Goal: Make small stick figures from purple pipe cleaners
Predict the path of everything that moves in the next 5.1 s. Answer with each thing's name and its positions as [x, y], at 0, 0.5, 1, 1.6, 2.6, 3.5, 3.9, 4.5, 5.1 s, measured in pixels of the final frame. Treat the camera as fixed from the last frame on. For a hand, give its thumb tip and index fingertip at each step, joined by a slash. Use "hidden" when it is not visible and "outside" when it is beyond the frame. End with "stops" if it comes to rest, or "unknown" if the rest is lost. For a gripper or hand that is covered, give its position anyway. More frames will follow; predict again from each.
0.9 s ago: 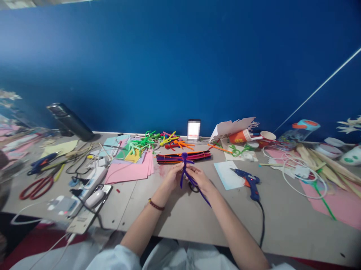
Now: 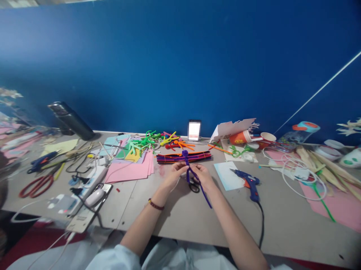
purple pipe cleaner stick figure: [187, 165] [179, 160] [173, 158] [175, 157] [180, 161] [187, 166] stops
small black-handled scissors: [193, 185] [193, 185] [189, 181] [198, 184] [196, 174] [199, 178] stops
left hand: [189, 167]/[187, 164] [180, 160]/[179, 161] [174, 157]/[171, 156] [175, 158]/[174, 157] [181, 162]/[179, 159] [188, 167]/[186, 166] stops
right hand: [190, 165]/[190, 168] [212, 157]/[197, 158] [194, 185]/[193, 184] [205, 187]/[204, 186] [193, 179]/[197, 174] [196, 179]/[197, 180] [196, 180]/[199, 184] [191, 181]/[197, 184] [191, 180]/[197, 185]

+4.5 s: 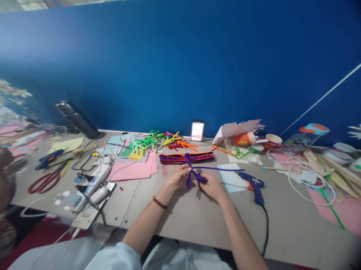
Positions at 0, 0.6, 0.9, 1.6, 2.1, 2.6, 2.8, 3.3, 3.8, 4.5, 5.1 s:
purple pipe cleaner stick figure: [191, 168] [191, 167] [187, 165] [186, 163] [187, 163] [195, 172] [193, 172] [194, 175] stops
small black-handled scissors: [201, 179] [199, 179] [204, 173] [200, 178] [195, 184] stops
left hand: [192, 169]/[189, 168] [192, 169]/[190, 167] [188, 165]/[185, 163] [189, 165]/[186, 165] [188, 165]/[186, 165] [197, 173]/[194, 172] [194, 170]/[191, 167] [195, 171]/[192, 172] [193, 170]/[194, 174] [194, 170]/[192, 177] [195, 171]/[194, 177]
right hand: [194, 181]/[200, 185] [194, 181]/[200, 186] [200, 174]/[201, 180] [200, 178]/[199, 177] [201, 174]/[200, 173] [197, 175]/[196, 176] [196, 176]/[195, 175] [195, 179]/[195, 178] [194, 178]/[193, 181] stops

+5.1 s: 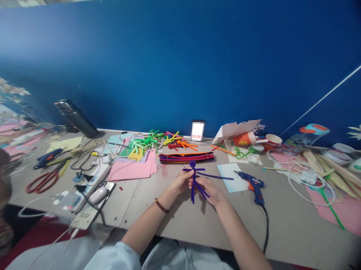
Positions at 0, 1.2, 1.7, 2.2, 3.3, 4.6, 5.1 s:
right hand: [195, 179]/[192, 181] [198, 173]/[197, 173] [196, 176]/[194, 175] [194, 175]/[192, 179] [196, 175]/[195, 174] [199, 172]/[198, 172] [200, 172]/[198, 171]

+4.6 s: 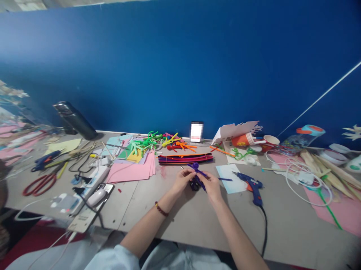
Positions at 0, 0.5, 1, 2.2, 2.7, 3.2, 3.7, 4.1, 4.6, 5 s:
purple pipe cleaner stick figure: [196, 173] [196, 173] [191, 171] [184, 165] [183, 165] [191, 169] stops
short purple pipe cleaner piece: [221, 178] [221, 178] [221, 178] [224, 186] [220, 185] [220, 187] [219, 190] [221, 197] [220, 196] [219, 194]
left hand: [197, 173]/[196, 173] [197, 172]/[195, 173] [194, 170]/[193, 173] [185, 162]/[185, 163] [183, 161]/[185, 161] [191, 167]/[193, 169] [193, 170]/[195, 172] [194, 170]/[198, 170] [191, 167]/[191, 174] [192, 168]/[192, 173]

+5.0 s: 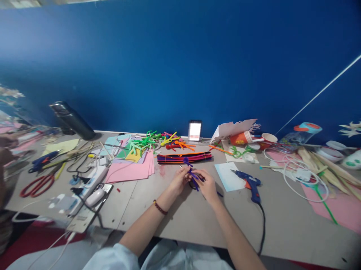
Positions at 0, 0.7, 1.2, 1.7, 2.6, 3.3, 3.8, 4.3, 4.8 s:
purple pipe cleaner stick figure: [190, 170] [190, 171] [191, 171] [191, 171] [195, 173] stops
short purple pipe cleaner piece: [217, 192] [217, 193] [216, 192] [219, 199] hidden [209, 203] hidden hidden hidden
left hand: [191, 167]/[191, 172] [191, 168]/[190, 173] [192, 168]/[191, 173] [192, 169]/[190, 173] [192, 171]/[195, 172] [194, 170]/[192, 171] [195, 171]/[195, 172] [197, 179]/[199, 174] [196, 175]/[195, 176]

